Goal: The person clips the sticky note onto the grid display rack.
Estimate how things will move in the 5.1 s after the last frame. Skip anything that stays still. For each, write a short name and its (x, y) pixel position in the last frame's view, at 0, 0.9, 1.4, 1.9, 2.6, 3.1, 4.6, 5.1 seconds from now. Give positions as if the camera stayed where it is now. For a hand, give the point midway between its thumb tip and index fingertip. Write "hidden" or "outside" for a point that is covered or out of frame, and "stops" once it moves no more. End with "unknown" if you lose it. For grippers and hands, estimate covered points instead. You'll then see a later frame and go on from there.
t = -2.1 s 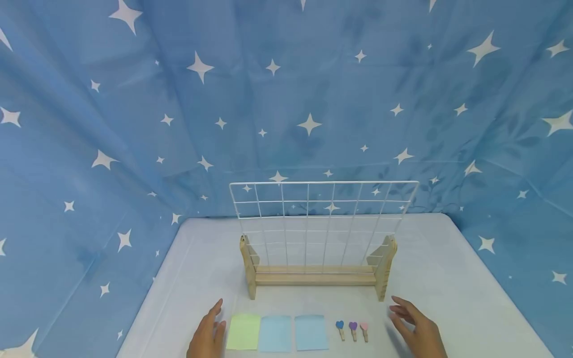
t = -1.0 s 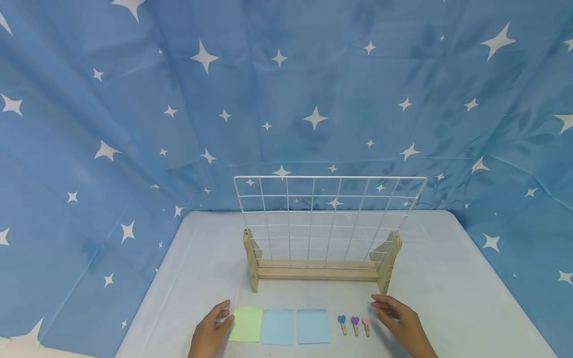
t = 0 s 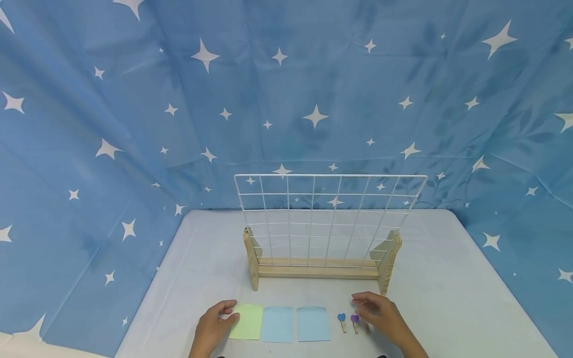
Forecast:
green sticky note: (246, 322) (246, 323) (241, 326) (240, 324) (239, 319) (238, 316) (239, 302) (242, 299)
blue heart clothespin: (342, 321) (343, 323) (343, 324) (344, 320) (347, 305) (348, 294) (347, 281) (345, 277)
left hand: (242, 311) (239, 312) (233, 314) (231, 312) (230, 308) (227, 305) (228, 293) (231, 289)
right hand: (359, 306) (348, 322) (349, 323) (351, 320) (354, 305) (353, 293) (352, 277) (349, 275)

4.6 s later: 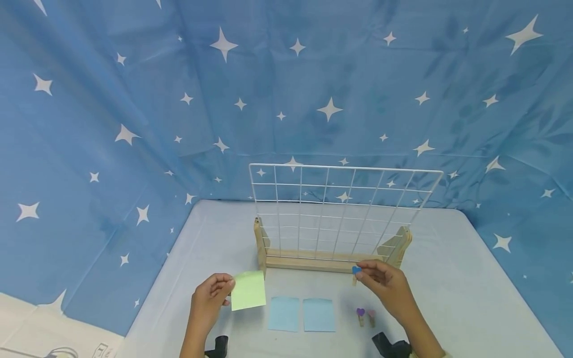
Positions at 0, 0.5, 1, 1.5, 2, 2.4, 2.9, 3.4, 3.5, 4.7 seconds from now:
green sticky note: (248, 290) (252, 287) (255, 283) (257, 278) (263, 273) (270, 273) (273, 268) (275, 263) (275, 262) (279, 249)
blue heart clothespin: (355, 274) (354, 271) (352, 267) (350, 266) (345, 263) (341, 262) (340, 258) (337, 252) (336, 250) (330, 241)
left hand: (237, 281) (240, 277) (244, 273) (246, 268) (251, 263) (259, 262) (263, 256) (264, 252) (264, 251) (269, 240)
right hand: (361, 271) (359, 268) (357, 266) (356, 262) (350, 260) (346, 259) (344, 254) (342, 247) (341, 246) (336, 238)

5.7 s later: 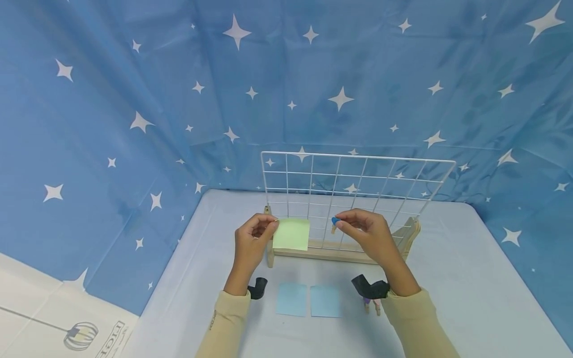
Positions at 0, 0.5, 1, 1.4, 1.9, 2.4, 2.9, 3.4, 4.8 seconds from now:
green sticky note: (292, 234) (293, 232) (295, 229) (298, 226) (299, 222) (299, 216) (298, 213) (298, 208) (296, 195)
blue heart clothespin: (334, 225) (332, 220) (330, 217) (329, 215) (327, 212) (327, 206) (324, 203) (322, 198) (317, 187)
left hand: (282, 223) (282, 220) (286, 217) (288, 214) (290, 210) (290, 205) (289, 201) (288, 197) (286, 184)
right hand: (341, 222) (339, 218) (337, 215) (336, 213) (334, 209) (335, 204) (332, 200) (330, 193) (326, 184)

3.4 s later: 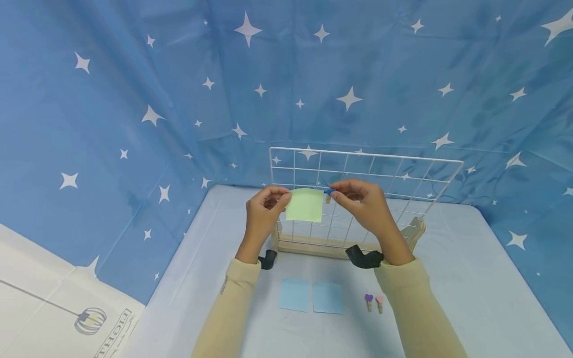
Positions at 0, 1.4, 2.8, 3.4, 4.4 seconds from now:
green sticky note: (304, 205) (303, 192) (306, 186) (305, 184) (303, 181)
blue heart clothespin: (329, 196) (324, 185) (318, 172) (312, 167) (306, 166)
left hand: (295, 194) (293, 181) (296, 176) stops
right hand: (336, 191) (333, 182) (327, 168) (321, 164) (311, 161)

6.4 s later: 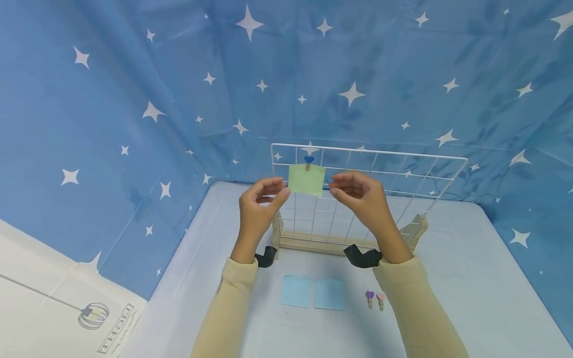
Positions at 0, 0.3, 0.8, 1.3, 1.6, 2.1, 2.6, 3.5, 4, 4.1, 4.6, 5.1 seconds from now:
left hand: (290, 186) (292, 192) (295, 200) (298, 208) (298, 214) (298, 223) (295, 228) (296, 242) (296, 248) (296, 249) (295, 252) (295, 256)
right hand: (337, 185) (340, 190) (346, 200) (353, 209) (357, 214) (363, 221) (366, 226) (371, 238) (373, 242) (373, 243) (377, 249) (380, 257)

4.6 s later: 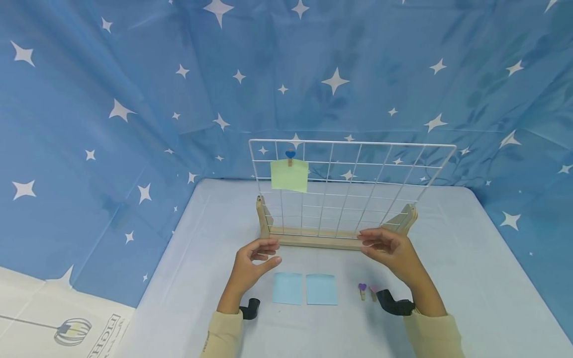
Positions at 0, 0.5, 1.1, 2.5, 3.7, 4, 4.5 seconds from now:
left hand: (282, 251) (283, 254) (284, 258) (282, 268) (281, 278) stops
right hand: (366, 244) (369, 252) (371, 259) (372, 273) (365, 288) (368, 291) (370, 289)

